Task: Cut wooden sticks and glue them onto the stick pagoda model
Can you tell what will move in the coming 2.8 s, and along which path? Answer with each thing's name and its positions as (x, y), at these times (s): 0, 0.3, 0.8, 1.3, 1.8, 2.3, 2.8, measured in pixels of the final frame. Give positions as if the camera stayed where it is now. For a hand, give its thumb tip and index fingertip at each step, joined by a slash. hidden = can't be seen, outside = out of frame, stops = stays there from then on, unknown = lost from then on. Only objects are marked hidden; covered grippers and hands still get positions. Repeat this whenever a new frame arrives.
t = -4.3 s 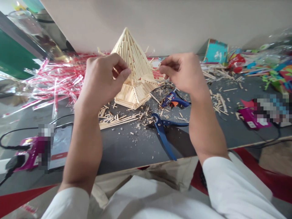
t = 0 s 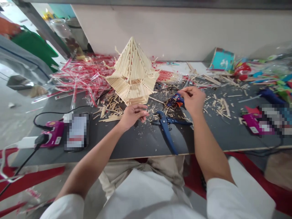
blue cutting pliers: (167, 127) (167, 127) (167, 127) (167, 125) (164, 121) (155, 122) (155, 120)
left hand: (148, 111)/(147, 108) (149, 112)/(148, 110) (148, 112)/(146, 113) (149, 111)/(148, 114) (150, 111)/(147, 114) (149, 111)/(145, 115) (149, 112)/(144, 115)
right hand: (180, 90)/(181, 92) (185, 89)/(181, 88) (172, 116)/(176, 109) (172, 133)/(175, 119) (167, 127)/(162, 126) (160, 129)/(156, 124) (159, 128)/(156, 124)

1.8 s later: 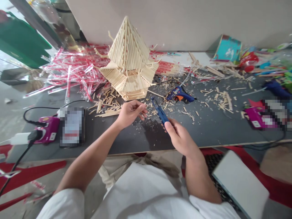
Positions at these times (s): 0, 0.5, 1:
blue cutting pliers: (162, 116) (153, 116) (153, 115)
right hand: (166, 122)/(161, 121) (159, 124)/(154, 118) (158, 124)/(154, 119)

